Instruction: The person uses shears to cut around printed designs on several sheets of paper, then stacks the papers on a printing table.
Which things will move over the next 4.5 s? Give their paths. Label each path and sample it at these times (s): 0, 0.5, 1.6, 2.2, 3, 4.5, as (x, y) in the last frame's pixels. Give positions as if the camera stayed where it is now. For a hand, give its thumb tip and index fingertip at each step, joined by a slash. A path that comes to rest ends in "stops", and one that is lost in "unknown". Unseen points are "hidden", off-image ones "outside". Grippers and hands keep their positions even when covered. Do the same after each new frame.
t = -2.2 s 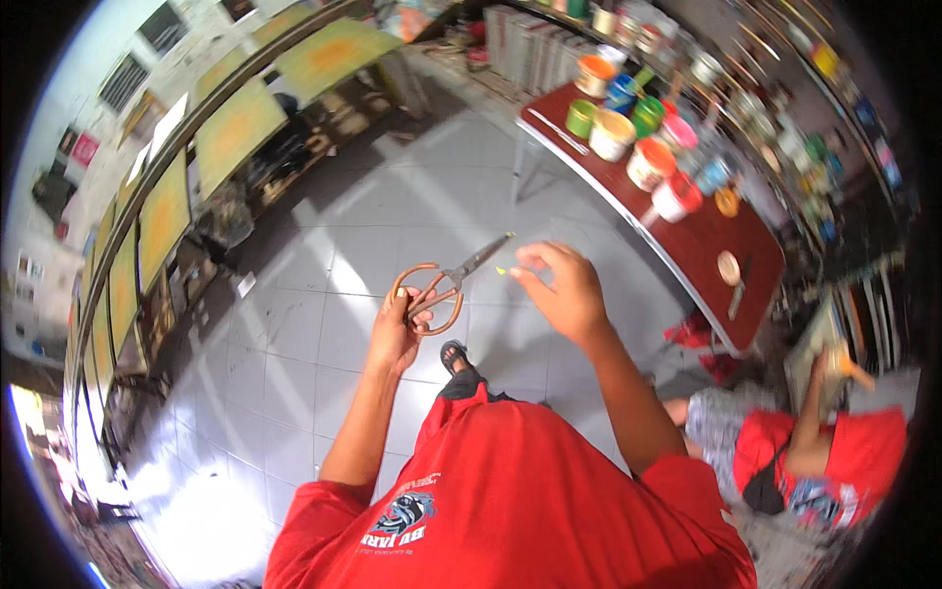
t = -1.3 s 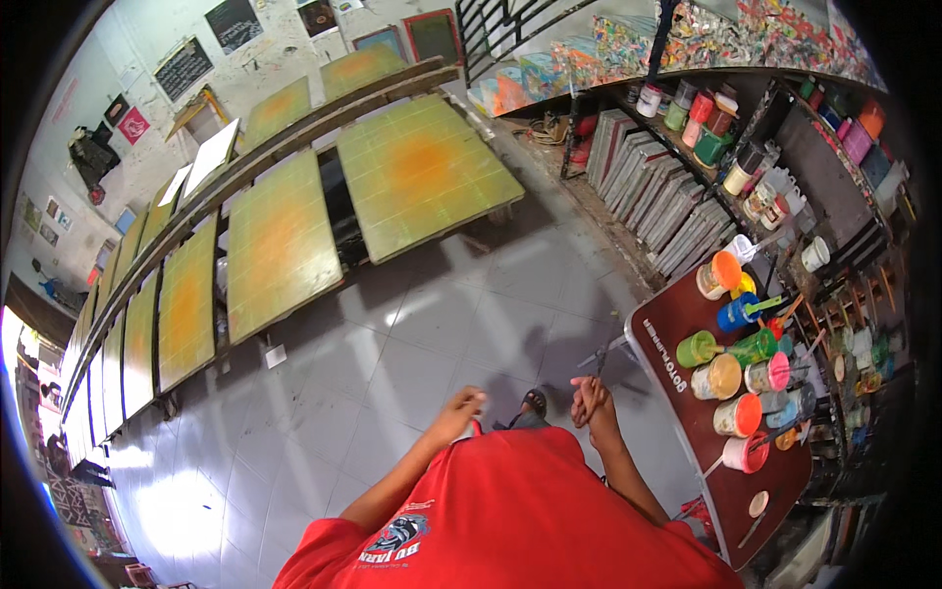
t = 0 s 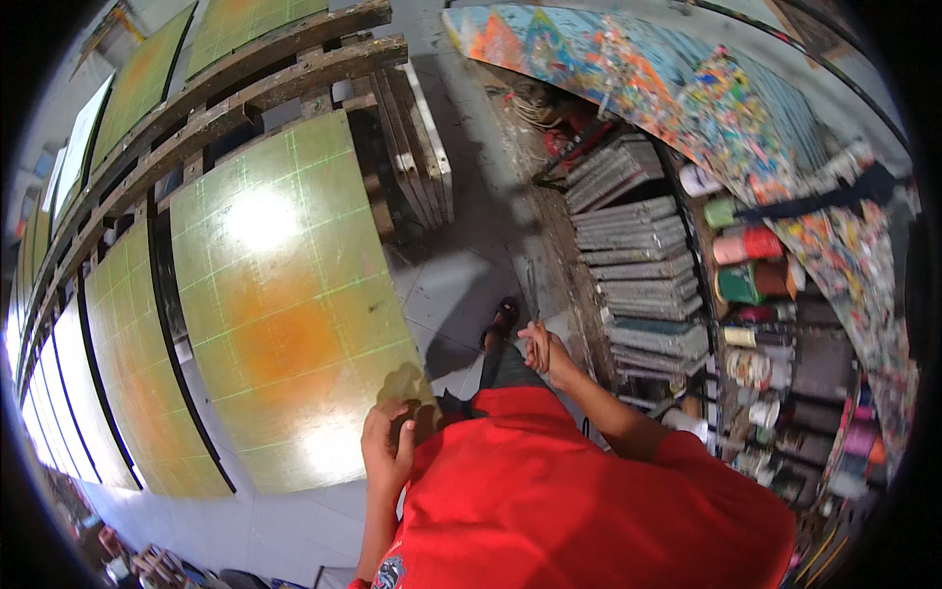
large metal shears with copper handles: (534, 318) (581, 230) outside outside outside (163, 16)
left hand: (407, 423)/(404, 412) (365, 279)/(353, 272) outside outside outside outside/(179, 6)
right hand: (534, 320)/(522, 336) (582, 229)/(566, 246) outside outside outside (159, 13)/(165, 14)

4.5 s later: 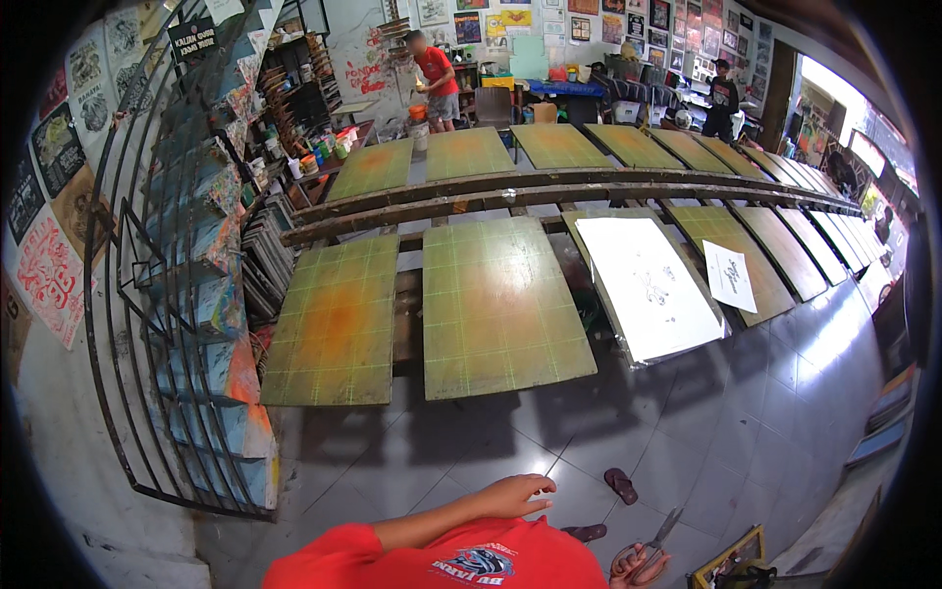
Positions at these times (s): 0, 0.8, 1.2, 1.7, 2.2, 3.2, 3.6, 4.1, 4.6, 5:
large metal shears with copper handles: (652, 548) (679, 519) (684, 514) (677, 517) (675, 523) (682, 527) (693, 522) (706, 518) (719, 526) (717, 535)
left hand: (549, 505)/(551, 493) (564, 481)/(563, 470) (560, 477)/(557, 465) (557, 473)/(554, 463) (552, 471)/(550, 459) (556, 473)/(553, 462) (550, 472)/(548, 462) (533, 468)/(532, 457) (511, 465)/(513, 454) (509, 460)/(512, 450)
right hand: (670, 558)/(647, 554) (691, 519)/(674, 529) (695, 513)/(673, 525) (685, 516)/(667, 529) (677, 521)/(668, 534) (680, 527)/(673, 539) (693, 521)/(682, 534) (714, 518)/(696, 516) stops

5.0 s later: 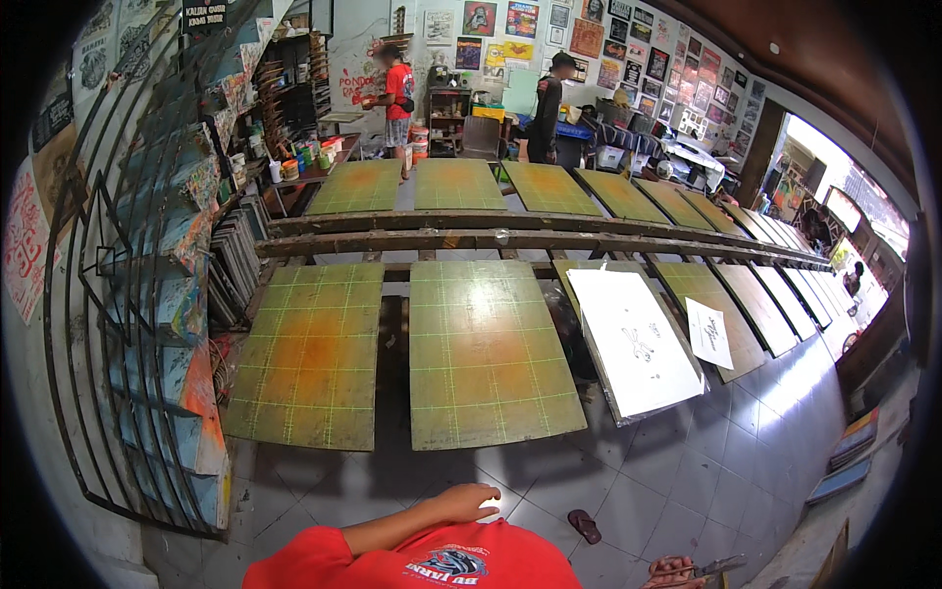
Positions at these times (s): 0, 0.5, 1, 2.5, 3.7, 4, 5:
large metal shears with copper handles: (698, 573) (695, 570) (681, 584) (743, 486) (761, 409) (757, 407) (743, 402)
large white sheet with cartoon figure prints: (634, 340) (634, 340) (634, 340) (634, 340) (631, 339) (647, 332) (607, 375)
left hand: (496, 511)/(498, 500) (494, 514)/(495, 503) (491, 509)/(491, 498) (665, 400)/(669, 373) (678, 386)/(680, 377) (683, 369)/(686, 360) (615, 447)/(605, 445)
right hand: (694, 557)/(679, 552) (692, 557)/(678, 552) (683, 564)/(671, 554) (750, 487)/(730, 485) (766, 407)/(753, 416) (762, 405)/(749, 415) (747, 401)/(736, 413)

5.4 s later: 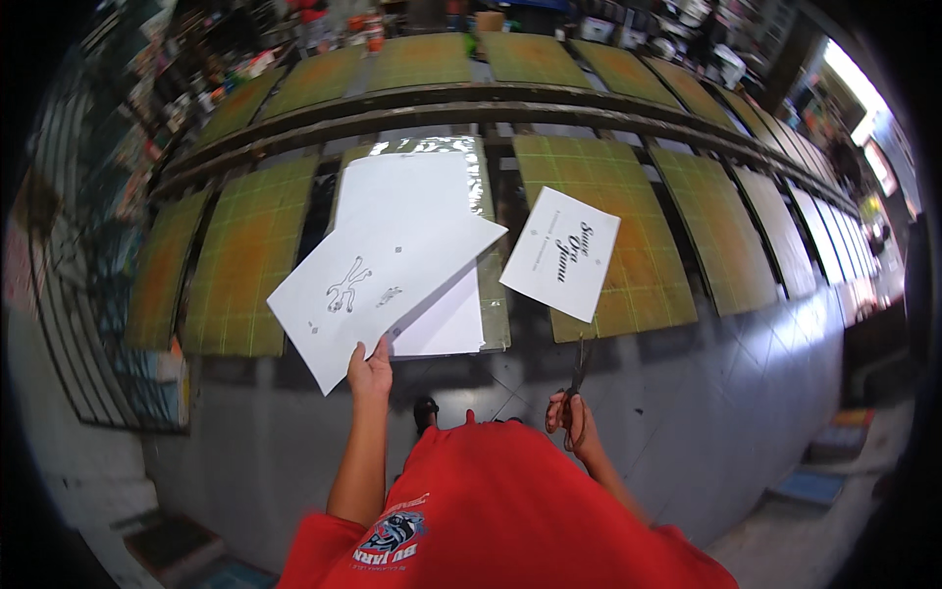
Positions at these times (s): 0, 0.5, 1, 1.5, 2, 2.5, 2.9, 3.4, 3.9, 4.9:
large metal shears with copper handles: (571, 390) (561, 422) (579, 420) (598, 410) (598, 405) (593, 406) (594, 405) (611, 461) (718, 424) (811, 336)
large white sheet with cartoon figure prints: (380, 280) (491, 270) (548, 306) (598, 314) (600, 314) (603, 316) (611, 321) (611, 298) (672, 305) hidden
left hand: (357, 340)/(363, 331) (420, 330)/(430, 331) (468, 337)/(476, 339) (511, 306)/(515, 310) (563, 357)/(562, 361) (587, 376)/(582, 379) (589, 381)/(584, 382) (578, 347)/(582, 354) (706, 409)/(699, 409) (813, 345)/(808, 343)
right hand: (579, 395)/(555, 401) (558, 424)/(540, 428) (580, 424)/(560, 435) (596, 411)/(570, 423) (596, 407)/(567, 416) (588, 409)/(564, 422) (591, 408)/(565, 422) (611, 459)/(589, 470) (718, 427)/(703, 436) (836, 385)/(832, 388)

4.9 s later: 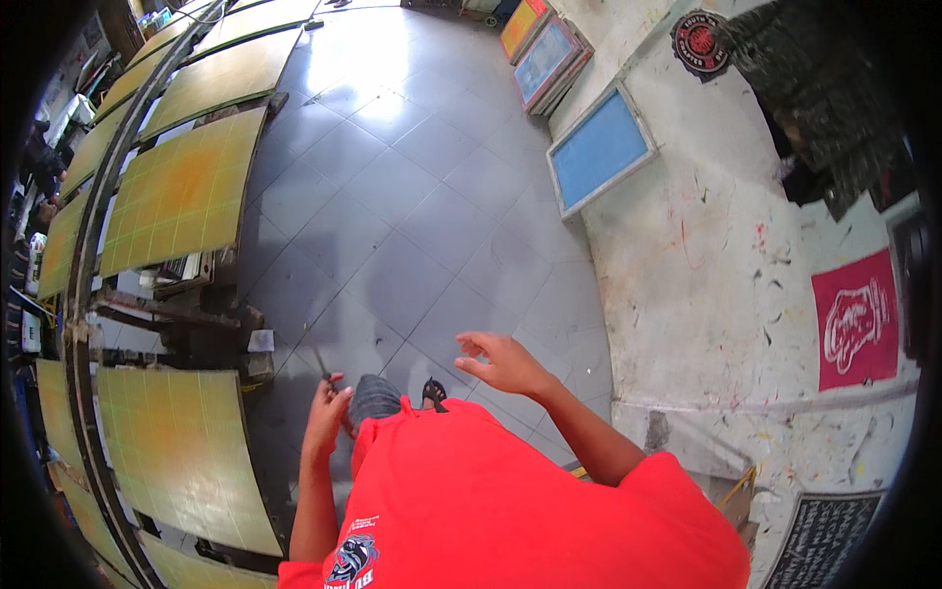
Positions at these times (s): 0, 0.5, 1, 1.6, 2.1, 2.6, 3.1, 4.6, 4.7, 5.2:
large metal shears with copper handles: (328, 380) (353, 155) (311, 172) (341, 65) (360, 32) (370, 29) outside (401, 32) (396, 27) (420, 21)
left hand: (348, 394)/(343, 379) (358, 169)/(350, 166) (318, 177)/(313, 187) (345, 66)/(340, 74) (363, 33)/(358, 38) (371, 29)/(367, 35) outside/(397, 1) (552, 30)/(565, 29) (553, 34)/(567, 34) (542, 35)/(557, 34)
right hand: (461, 363)/(463, 342) (518, 310)/(528, 318) (489, 186)/(494, 195) (456, 126)/(460, 134) (462, 71)/(467, 80) (465, 54)/(468, 61) (414, 32)/(415, 39) (405, 34)/(407, 38) (399, 29)/(401, 33) (424, 24)/(426, 27)

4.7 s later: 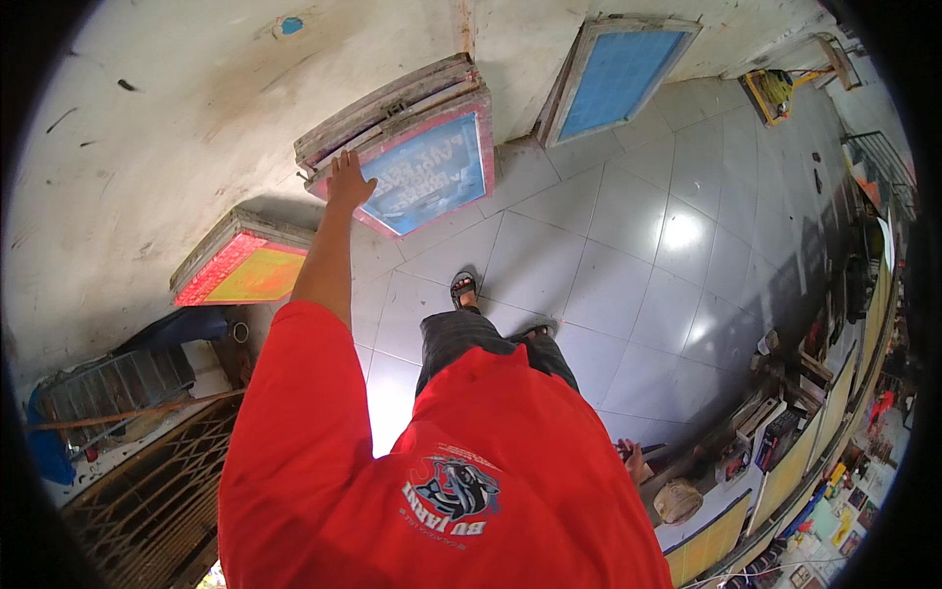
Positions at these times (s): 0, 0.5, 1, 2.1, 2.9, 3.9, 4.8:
large metal shears with copper handles: (636, 451) (633, 433) (660, 426) (661, 447) (642, 424) (801, 242) (868, 217)
pink-framed blue printing screen: (417, 172) (426, 184) (447, 235) (454, 252) (419, 179) hidden hidden
left hand: (373, 180)/(351, 149) (394, 205)/(367, 171) (448, 309)/(416, 274) (437, 305)/(431, 297) (379, 173)/(364, 155) (775, 215)/(768, 209) (871, 206)/(861, 213)
right hand: (640, 443)/(626, 438) (635, 424)/(621, 419) (662, 417)/(646, 411) (656, 440)/(642, 436) (651, 419)/(641, 410) (803, 232)/(792, 228) (867, 209)/(865, 211)

